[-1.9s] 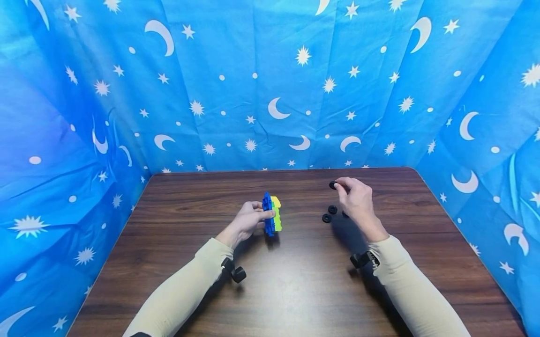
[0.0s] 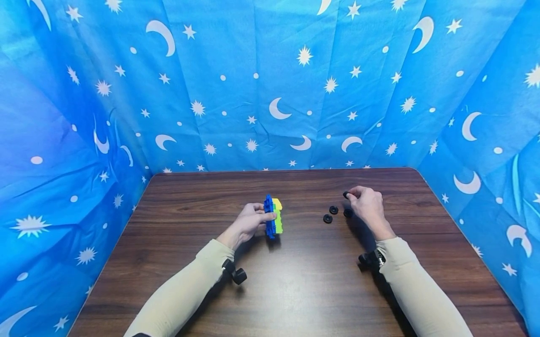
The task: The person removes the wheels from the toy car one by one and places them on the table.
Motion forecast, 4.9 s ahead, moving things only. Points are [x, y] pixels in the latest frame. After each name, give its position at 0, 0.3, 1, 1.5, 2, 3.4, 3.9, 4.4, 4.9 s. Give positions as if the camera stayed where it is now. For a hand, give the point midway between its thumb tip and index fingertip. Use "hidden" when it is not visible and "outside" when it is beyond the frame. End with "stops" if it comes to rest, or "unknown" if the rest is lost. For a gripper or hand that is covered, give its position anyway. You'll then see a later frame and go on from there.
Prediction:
blue, green and yellow toy car: [273, 216] [273, 216] [274, 216] [275, 218] [275, 218] [275, 226] stops
black toy wheel: [347, 195] [348, 198] [349, 202] [351, 202] [353, 201] [353, 206] [353, 206] hidden hidden
left hand: [278, 211] [278, 211] [278, 211] [278, 212] [278, 213] [277, 220] stops
right hand: [352, 193] [353, 195] [355, 200] [357, 199] [359, 198] [361, 201] [359, 199] [353, 194] [347, 189]

